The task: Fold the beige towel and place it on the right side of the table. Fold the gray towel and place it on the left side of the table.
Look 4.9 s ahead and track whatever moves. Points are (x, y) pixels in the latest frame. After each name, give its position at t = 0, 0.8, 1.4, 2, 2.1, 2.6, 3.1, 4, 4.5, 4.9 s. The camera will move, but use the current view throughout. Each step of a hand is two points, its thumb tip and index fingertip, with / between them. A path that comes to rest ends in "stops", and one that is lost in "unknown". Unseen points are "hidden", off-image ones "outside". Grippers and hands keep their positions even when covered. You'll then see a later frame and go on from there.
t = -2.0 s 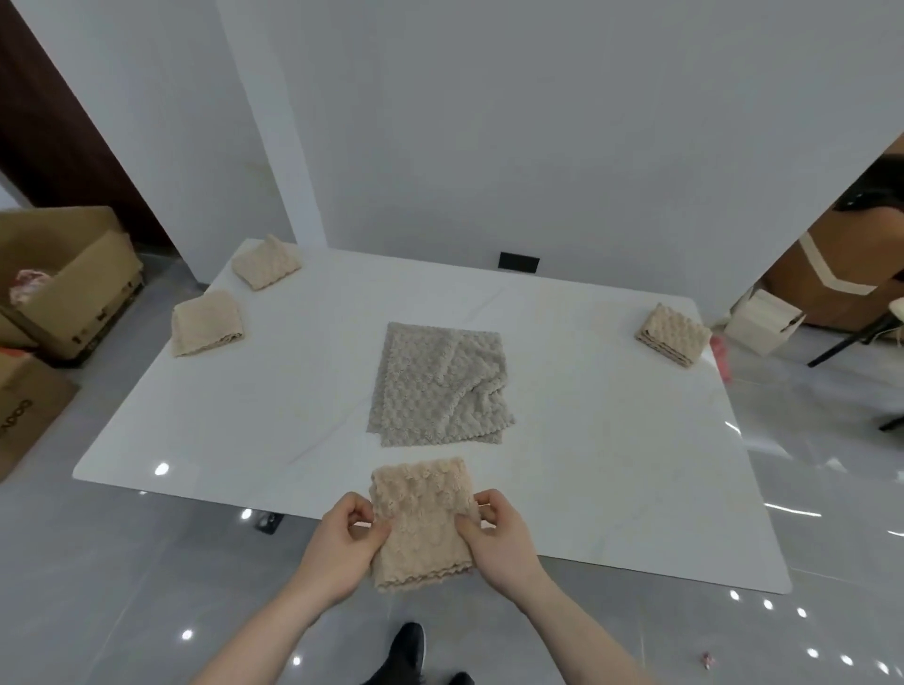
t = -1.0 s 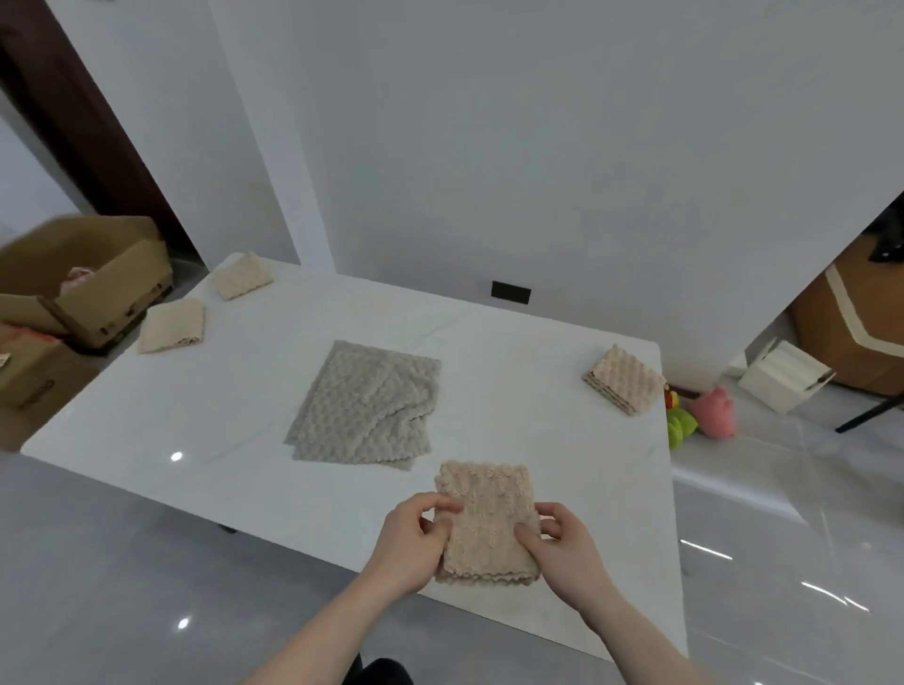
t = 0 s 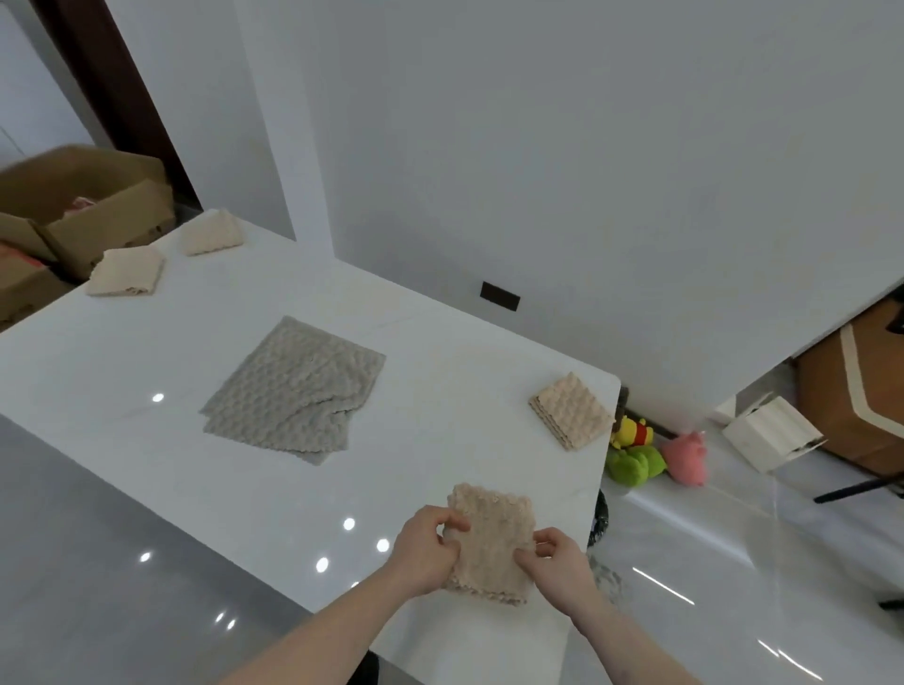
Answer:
beige textured towel: (492, 542) (541, 507) stops
left hand: (451, 539)/(468, 526) (535, 533)/(524, 507) (386, 535)/(397, 505) (286, 538)/(302, 510) (266, 556)/(284, 527) (166, 516)/(187, 488) (109, 454)/(139, 437) (195, 443)/(220, 434) (217, 442)/(230, 424) (206, 440)/(209, 437)
right hand: (517, 554)/(526, 546) (572, 526)/(576, 500) (473, 505)/(472, 471) (398, 533)/(402, 498) (385, 539)/(390, 506) (310, 520)/(317, 492) (200, 480)/(219, 454) (286, 458)/(300, 434) (298, 450)/(297, 442) (298, 455)/(294, 450)

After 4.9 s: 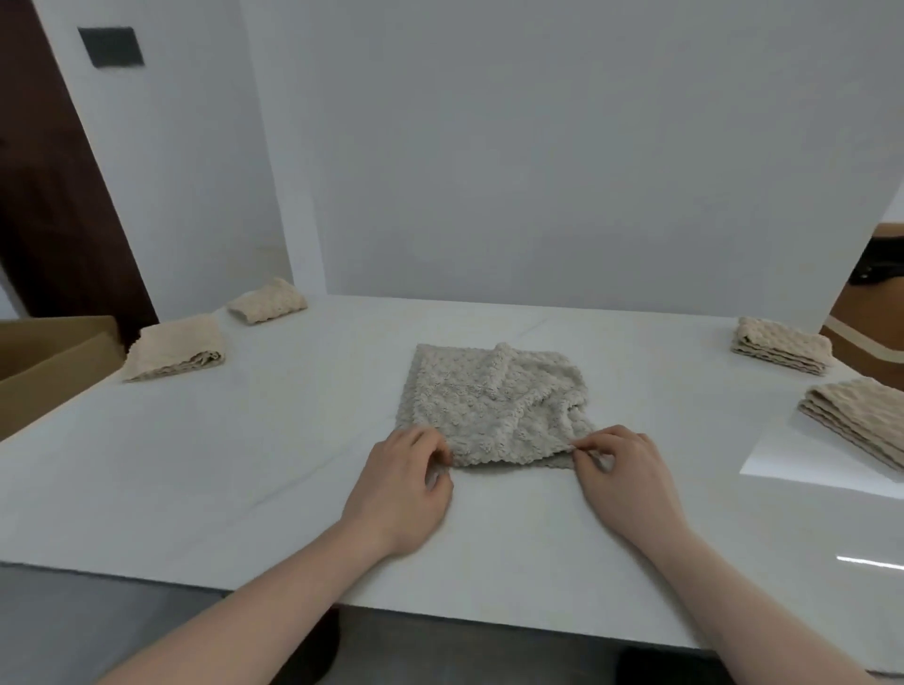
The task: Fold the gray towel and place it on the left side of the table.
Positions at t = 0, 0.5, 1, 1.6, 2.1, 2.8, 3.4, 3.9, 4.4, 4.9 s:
gray textured towel: (500, 405) (505, 388) (487, 392) (532, 365) (533, 468) (516, 497) (503, 486) (497, 518) (525, 526) (511, 507)
left hand: (445, 472)/(450, 464) (449, 471)/(455, 413) (453, 477)/(476, 453) (423, 246)/(397, 224) (408, 287)/(393, 308) (418, 355)/(418, 363) (389, 397)/(404, 395) (375, 541)/(384, 537) (472, 548)/(476, 498) (556, 575)/(531, 497)
right hand: (579, 455)/(568, 453) (589, 439)/(578, 439) (581, 362)/(570, 365) (700, 210)/(684, 209) (687, 275)/(675, 264) (632, 379)/(622, 381) (626, 419)/(614, 422) (630, 583)/(623, 586) (612, 551)/(607, 538) (606, 538)/(633, 552)

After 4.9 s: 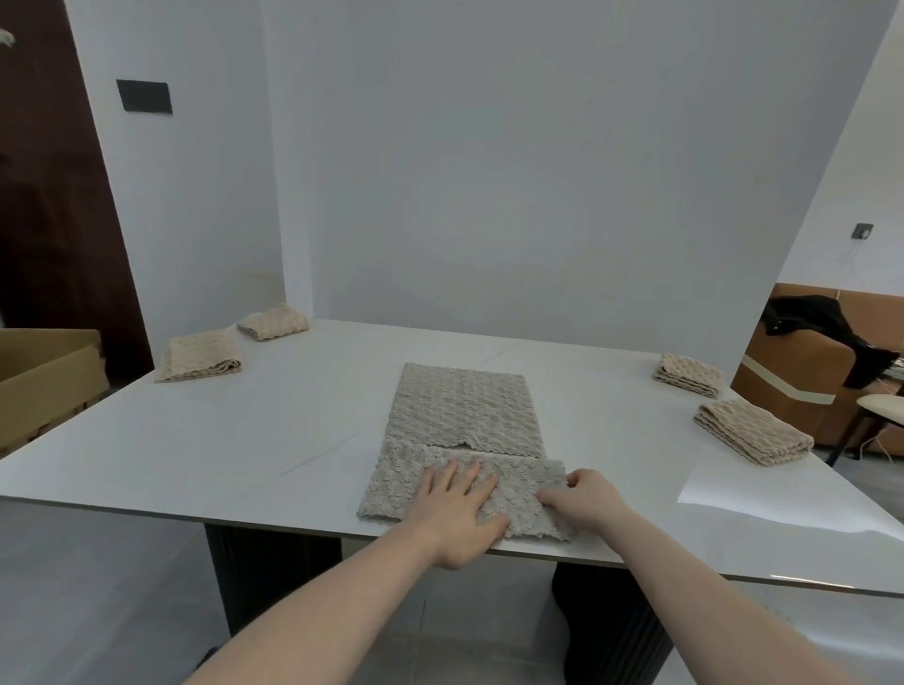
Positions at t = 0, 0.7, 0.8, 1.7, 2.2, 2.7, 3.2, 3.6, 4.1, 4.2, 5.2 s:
gray textured towel: (477, 484) (478, 481) (477, 482) (453, 477) (454, 476) (457, 479) (458, 482) (457, 485) (395, 416) (382, 403) (186, 381)
left hand: (507, 515)/(492, 469) (419, 468)/(408, 453) (418, 468)/(410, 454) (413, 453)/(409, 470) (428, 473)/(427, 433) (429, 477)/(423, 460) (437, 484)/(419, 476) (430, 474)/(416, 471) (356, 392)/(344, 386) (346, 376)/(334, 370) (131, 350)/(114, 344)
right hand: (543, 496)/(560, 503) (553, 423)/(557, 424) (542, 420)/(539, 410) (482, 451)/(474, 435) (472, 486)/(474, 460) (482, 481)/(484, 467) (484, 487)/(501, 444) (484, 489)/(492, 452) (436, 392)/(434, 389) (415, 369)/(415, 365) (209, 343)/(216, 347)

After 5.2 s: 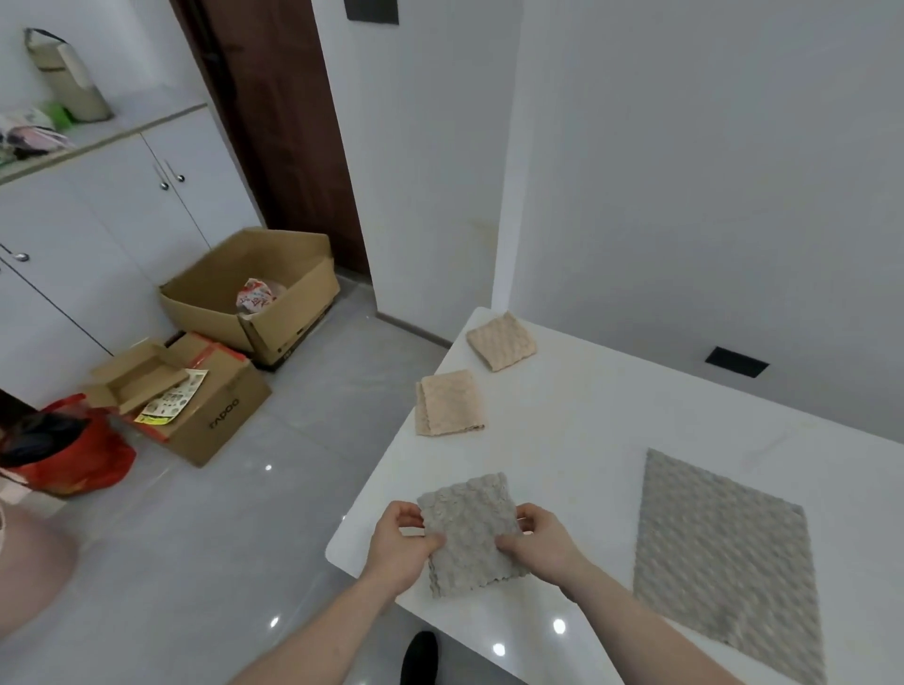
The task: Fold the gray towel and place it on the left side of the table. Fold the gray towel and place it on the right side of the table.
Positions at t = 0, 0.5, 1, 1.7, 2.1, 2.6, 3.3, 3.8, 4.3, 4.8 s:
gray textured towel: (470, 532) (421, 503) (412, 509) stops
gray textured towel: (729, 559) (729, 559) (729, 559) (729, 559) (729, 559) (729, 559) (725, 548) (790, 574) (892, 654) outside
left hand: (441, 542)/(424, 521) (391, 506)/(384, 483) (381, 516)/(370, 486) (544, 550)/(556, 530) (682, 627)/(681, 597) (694, 639)/(688, 615) (674, 616)/(676, 594) (766, 547)/(765, 528) outside outside
right hand: (502, 542)/(503, 530) (442, 509)/(446, 496) (441, 511)/(458, 485) (627, 591)/(634, 560) (804, 675)/(797, 638) outside/(809, 665) outside/(805, 666) outside outside outside

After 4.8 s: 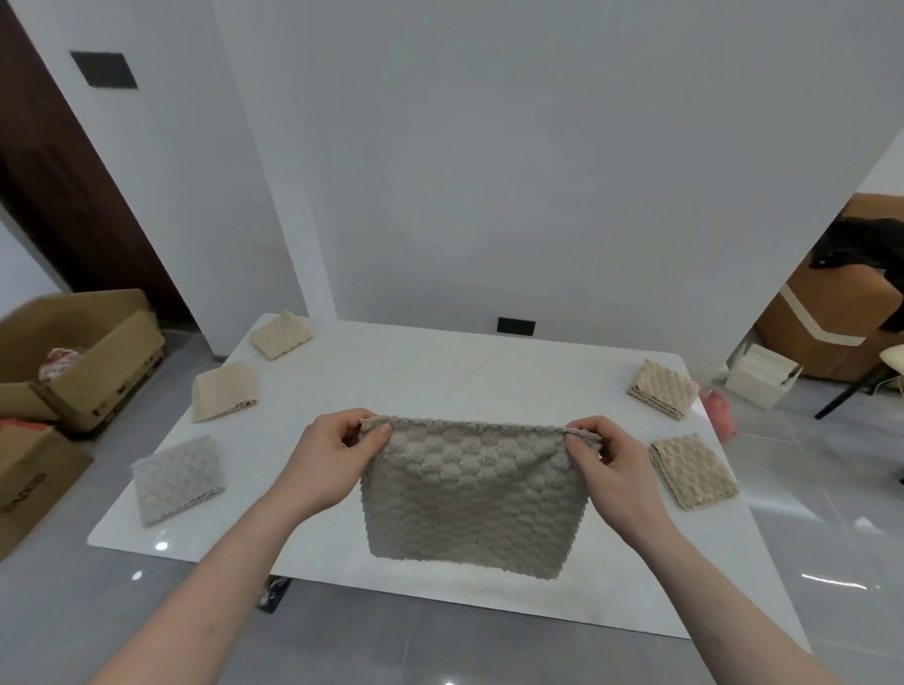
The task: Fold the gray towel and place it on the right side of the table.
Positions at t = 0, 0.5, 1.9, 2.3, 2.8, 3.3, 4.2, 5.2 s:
gray textured towel: (475, 494) (458, 516) (462, 508) (461, 510) (458, 508) (435, 501) (426, 498) (427, 492)
left hand: (385, 424)/(387, 444) (403, 445)/(404, 453) (391, 523)/(397, 526) (438, 537)/(456, 514) (450, 545)/(466, 512) (405, 503)/(422, 489) (401, 499)/(393, 486) (405, 501)/(410, 476)
right hand: (571, 436)/(564, 441) (534, 461)/(529, 466) (517, 552)/(510, 550) (515, 528)/(538, 513) (508, 502)/(512, 509) (450, 478)/(455, 465) (439, 508)/(436, 501) (432, 519)/(434, 488)

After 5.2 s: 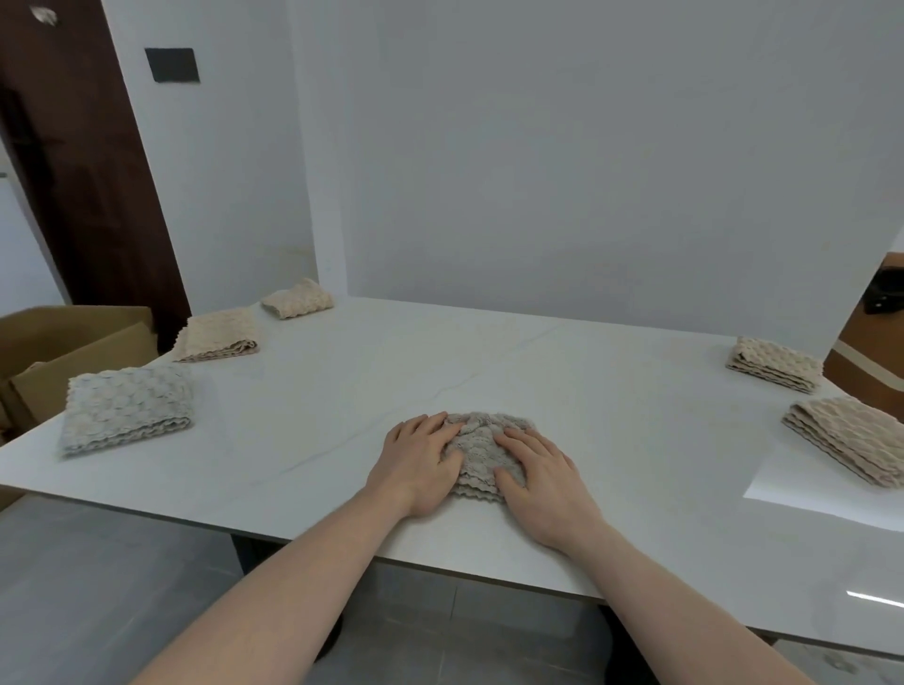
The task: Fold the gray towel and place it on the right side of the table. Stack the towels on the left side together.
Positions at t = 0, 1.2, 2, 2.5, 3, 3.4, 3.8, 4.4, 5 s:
gray textured towel: (482, 452) (577, 469) outside outside outside outside outside hidden hidden
left hand: (455, 443)/(460, 418) (446, 447)/(447, 422) (550, 495)/(523, 448) (548, 495)/(522, 447) (517, 495)/(515, 450) (517, 489)/(512, 450) (308, 487)/(310, 474) (41, 407)/(51, 400) (63, 403)/(78, 405)
right hand: (499, 464)/(498, 427) (607, 497)/(580, 461) outside (773, 540)/(748, 484) (573, 493)/(570, 455) (574, 494)/(575, 457) (466, 453)/(465, 431) (214, 369)/(250, 367) (161, 365)/(206, 367)

